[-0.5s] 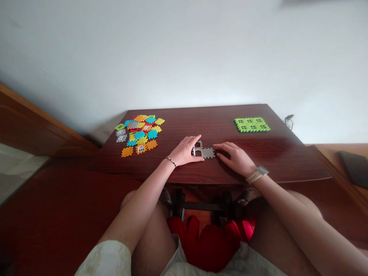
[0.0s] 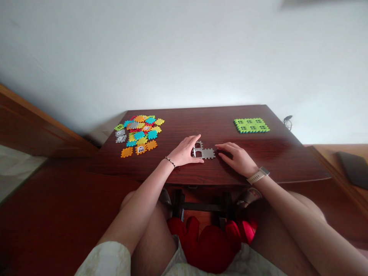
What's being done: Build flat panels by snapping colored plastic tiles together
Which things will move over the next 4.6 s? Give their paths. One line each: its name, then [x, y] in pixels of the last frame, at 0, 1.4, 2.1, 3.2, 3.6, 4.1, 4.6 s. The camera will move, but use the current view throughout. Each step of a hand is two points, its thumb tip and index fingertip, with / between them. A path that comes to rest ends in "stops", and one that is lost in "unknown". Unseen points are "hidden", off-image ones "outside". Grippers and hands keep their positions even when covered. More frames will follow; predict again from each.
left hand: [203, 162]/[203, 135] [201, 162]/[203, 149] [203, 159]/[202, 149] [201, 165]/[203, 144] stops
right hand: [221, 154]/[214, 147] [220, 154]/[214, 149] [219, 155]/[213, 150] [204, 158]/[197, 157] [202, 158]/[200, 158] [203, 160]/[201, 162] [206, 161]/[201, 163]

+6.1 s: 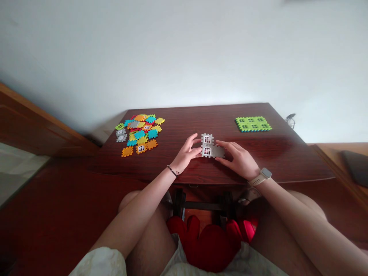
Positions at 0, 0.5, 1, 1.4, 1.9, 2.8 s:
gray tile panel with white windows: [210, 148] [210, 146] [209, 147] [209, 148] [207, 150] [200, 154]
left hand: [202, 150]/[200, 135] [203, 149]/[203, 140] [208, 152]/[208, 144] [210, 152]/[211, 145] [209, 149]/[207, 142] [197, 150]/[198, 143]
right hand: [217, 158]/[215, 143] [216, 157]/[214, 141] [217, 157]/[214, 142] [217, 158]/[212, 143] [215, 159]/[210, 145] [206, 162]/[201, 153]

